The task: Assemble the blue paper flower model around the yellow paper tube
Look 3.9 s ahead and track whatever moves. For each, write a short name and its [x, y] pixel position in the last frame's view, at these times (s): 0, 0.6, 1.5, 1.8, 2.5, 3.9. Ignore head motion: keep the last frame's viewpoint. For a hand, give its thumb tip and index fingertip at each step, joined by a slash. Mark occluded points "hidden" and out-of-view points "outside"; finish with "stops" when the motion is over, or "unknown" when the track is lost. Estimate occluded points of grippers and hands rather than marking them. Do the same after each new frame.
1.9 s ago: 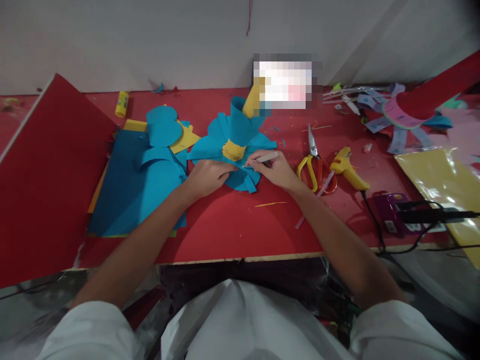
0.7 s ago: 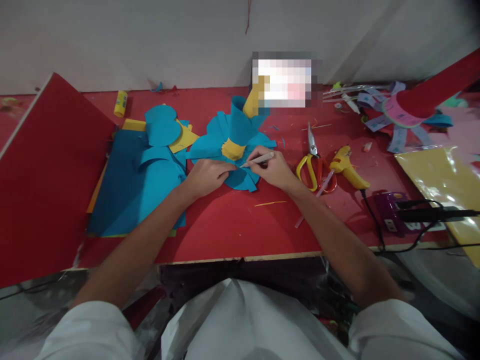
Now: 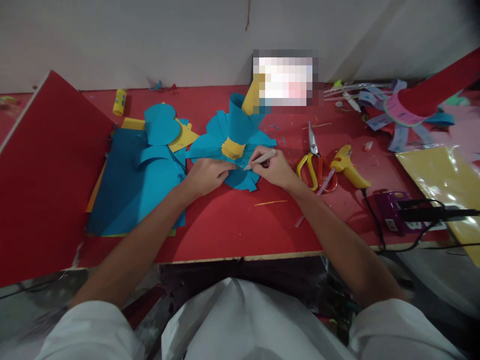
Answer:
white pen: [260, 160] [262, 158] [263, 160] [264, 160] [263, 160] [269, 165]
left hand: [226, 168]/[237, 169] [227, 168]/[237, 169] [228, 175]/[240, 178] [228, 173]/[240, 170] [228, 174]/[241, 174] [231, 181]/[245, 181]

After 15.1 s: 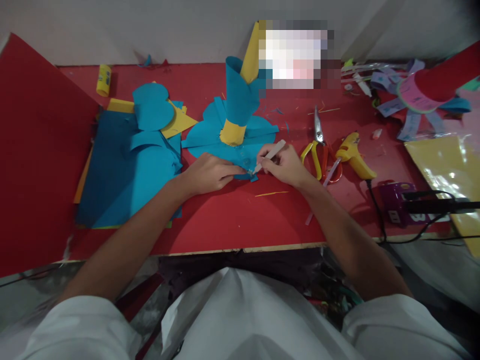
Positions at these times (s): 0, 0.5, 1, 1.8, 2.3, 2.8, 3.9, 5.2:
blue paper flower model with yellow tube: [233, 129] [233, 128] [233, 128] [233, 128] [235, 130] [237, 128] [243, 133] [238, 136]
white pen: [269, 156] [270, 155] [270, 154] [270, 153] [291, 138] [268, 144] [265, 143] [280, 136]
left hand: [230, 172]/[245, 174] [230, 172]/[245, 174] [230, 172]/[245, 174] [230, 173]/[245, 175] [215, 135]/[217, 114] [226, 145]/[231, 118] [237, 154]/[242, 151] [235, 144]/[224, 138]
right hand: [258, 160]/[261, 166] [259, 158]/[261, 164] [259, 157]/[261, 163] [258, 156]/[261, 162] [277, 129]/[268, 134] [251, 153]/[246, 141] [253, 155]/[252, 147] [263, 141]/[262, 139]

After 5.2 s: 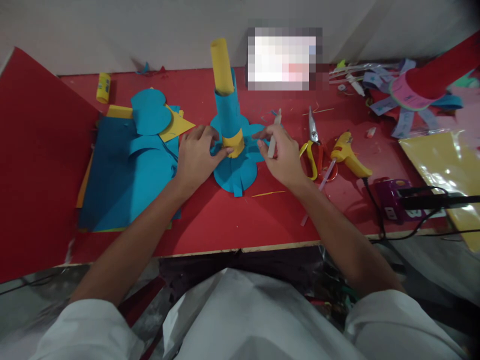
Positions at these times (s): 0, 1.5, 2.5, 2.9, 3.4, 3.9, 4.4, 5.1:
white pen: [274, 138] [264, 152] [258, 155] [258, 156] [257, 156] [256, 157] [257, 159] [261, 158]
left hand: [231, 147]/[220, 141] [235, 184]/[235, 169] [225, 166]/[234, 167] [226, 166]/[234, 167] [223, 166]/[233, 167] stops
right hand: [257, 143]/[256, 141] [249, 153]/[245, 155] [242, 158]/[247, 159] [242, 159]/[247, 159] [242, 158]/[247, 160] [240, 162]/[244, 162] [240, 165]/[246, 164] [244, 164]/[251, 165]

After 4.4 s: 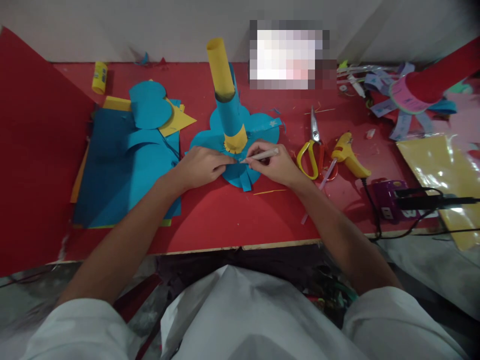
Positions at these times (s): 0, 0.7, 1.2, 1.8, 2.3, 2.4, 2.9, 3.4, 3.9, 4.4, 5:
white pen: [260, 156] [264, 156] [262, 157] [264, 156] [264, 161] stops
left hand: [222, 163]/[235, 164] [223, 164]/[235, 167] [222, 166]/[236, 168] [222, 166]/[236, 168] [228, 173]/[241, 177] stops
right hand: [243, 161]/[249, 161] [247, 161]/[253, 162] [245, 163]/[253, 164] [247, 161]/[254, 163] [247, 168]/[255, 170] stops

